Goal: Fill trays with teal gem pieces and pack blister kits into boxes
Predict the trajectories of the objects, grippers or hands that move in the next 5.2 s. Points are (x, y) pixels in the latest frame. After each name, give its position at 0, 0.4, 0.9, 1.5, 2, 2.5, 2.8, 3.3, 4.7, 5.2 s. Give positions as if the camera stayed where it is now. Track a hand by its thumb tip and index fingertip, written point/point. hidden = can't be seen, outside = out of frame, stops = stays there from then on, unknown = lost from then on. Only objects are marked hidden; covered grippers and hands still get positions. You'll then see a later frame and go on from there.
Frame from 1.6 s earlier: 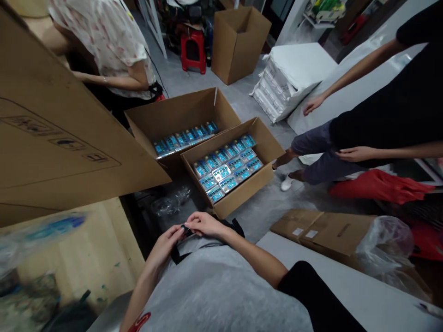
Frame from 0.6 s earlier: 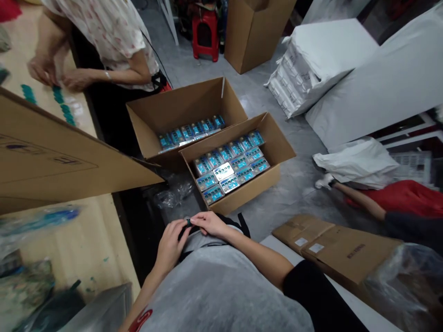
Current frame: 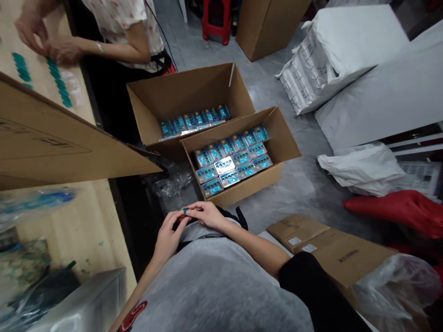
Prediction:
cardboard box full of blister kits: (237, 160) (237, 160) (237, 160) (239, 151) (244, 152) (244, 150) (244, 152) (239, 153) hidden hidden
stack of clear blister trays: (87, 302) (87, 302) (87, 302) (87, 302) (87, 302) (87, 302) (87, 302) (87, 302) (87, 302) outside
left hand: (187, 217)/(188, 216) (190, 222)/(189, 219) (177, 234)/(177, 236) (186, 224)/(182, 231) (185, 226)/(180, 232) (189, 223)/(185, 230) (189, 221)/(185, 229) (174, 228)/(172, 238) outside outside
right hand: (183, 213)/(182, 213) (185, 212)/(185, 217) (171, 231)/(170, 233) (208, 184)/(211, 184) (222, 176)/(225, 177) (223, 177)/(225, 178) (222, 177)/(225, 177) (202, 189)/(205, 187) (3, 331)/(37, 303) unknown

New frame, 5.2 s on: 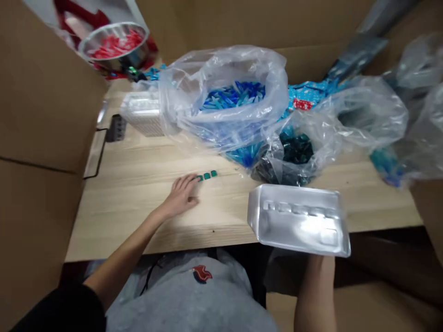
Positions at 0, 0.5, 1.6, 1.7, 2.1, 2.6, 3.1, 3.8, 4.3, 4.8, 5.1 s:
stack of clear blister trays: (246, 214) (202, 214) (178, 217) stops
single clear blister tray: (247, 215) (199, 213) (178, 217) stops
teal gem piece: hidden hidden (208, 227) (198, 233) (180, 258) (178, 258) (178, 260) (198, 220) stops
teal gem piece: hidden hidden (219, 233) (210, 241) (202, 270) (184, 271) (191, 264) (205, 222) (161, 228) (144, 266) (162, 236)
left hand: (197, 198)/(201, 179) (160, 192)/(181, 180) (132, 213)/(126, 198) (166, 236)/(174, 223) (182, 262)/(180, 252) (180, 253)/(170, 261) (167, 267)/(172, 262) (172, 225)/(178, 218) (161, 229)/(158, 217) (141, 279)/(145, 267) (155, 248)/(152, 233)

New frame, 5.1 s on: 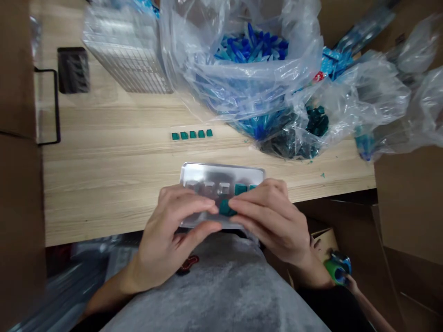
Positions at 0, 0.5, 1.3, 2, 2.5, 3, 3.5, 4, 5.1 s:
teal gem piece: (226, 207) (223, 190) (228, 190) (228, 190) (228, 190) (228, 190) hidden hidden hidden
teal gem piece: hidden hidden hidden (237, 174) (215, 188) (187, 235) (208, 184) (207, 191) (212, 201)
handful of teal gems: hidden hidden hidden (279, 150) (254, 187) (283, 147) (243, 187) (240, 194) (243, 200)
left hand: (217, 219)/(217, 204) (205, 195)/(214, 188) (181, 202)/(194, 197) (235, 182)/(235, 161) (221, 190)/(219, 183) (203, 220)/(186, 220) (202, 188)/(206, 170) (197, 185)/(204, 181) (202, 195)/(210, 195)
right hand: (232, 217)/(221, 203) (226, 195)/(223, 187) unknown

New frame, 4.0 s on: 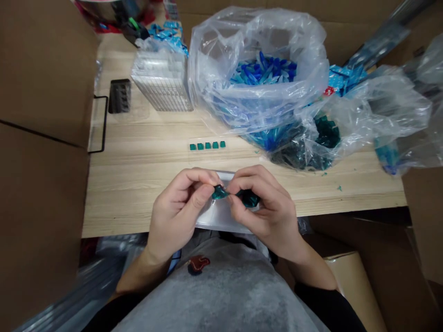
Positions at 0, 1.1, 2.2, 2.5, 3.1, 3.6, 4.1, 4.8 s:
teal gem piece: (219, 193) (223, 201) (218, 191) stops
teal gem piece: hidden hidden hidden (228, 175) (214, 187) (213, 188) (213, 199) (214, 200)
handful of teal gems: (248, 197) (250, 201) (239, 178) (237, 172) (235, 185) (238, 187) stops
left hand: (211, 188)/(217, 185) (215, 196)/(221, 196) (184, 179)/(185, 172) (205, 187)/(209, 175) (213, 192)/(209, 181) (207, 194)/(216, 177) (204, 193)/(212, 189) (204, 193)/(216, 190)
right hand: (229, 195)/(228, 197) (222, 212)/(210, 189) (217, 196)/(214, 187) (223, 185)/(212, 152) (211, 199)/(210, 175) (216, 192)/(211, 183) (216, 196)/(212, 189) (209, 205)/(207, 187)

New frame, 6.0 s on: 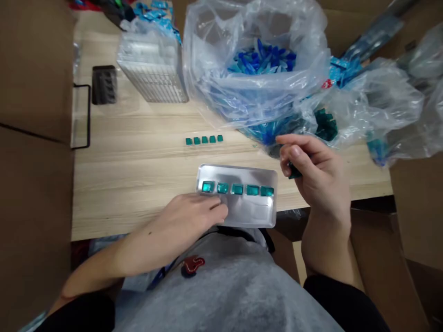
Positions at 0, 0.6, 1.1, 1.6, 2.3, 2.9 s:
single clear blister tray: (237, 196) (242, 197) (260, 204) (218, 144) (215, 141) (239, 143)
teal gem piece: (253, 190) (261, 193) (286, 194) (223, 136) hidden hidden
teal gem piece: (237, 189) (237, 190) (251, 190) (193, 140) hidden hidden
teal gem piece: (222, 188) (225, 190) (239, 189) (180, 146) hidden hidden
teal gem piece: (207, 187) (207, 188) (218, 188) hidden hidden hidden
handful of teal gems: (294, 170) (305, 197) (316, 228) (341, 202) (292, 176) (291, 188)
left hand: (223, 219)/(219, 226) (232, 220)/(232, 220) (247, 239)/(252, 235) (184, 174)/(217, 148) (206, 149)/(207, 134) (247, 195)/(258, 186)
right hand: (287, 147)/(274, 141) (287, 191)/(282, 184) (290, 250)/(288, 212) (325, 202)/(324, 184) (292, 180)/(283, 159) (278, 191)/(270, 178)

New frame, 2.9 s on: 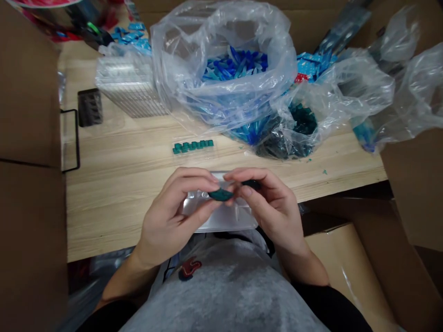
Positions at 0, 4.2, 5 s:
handful of teal gems: (249, 186) outside outside

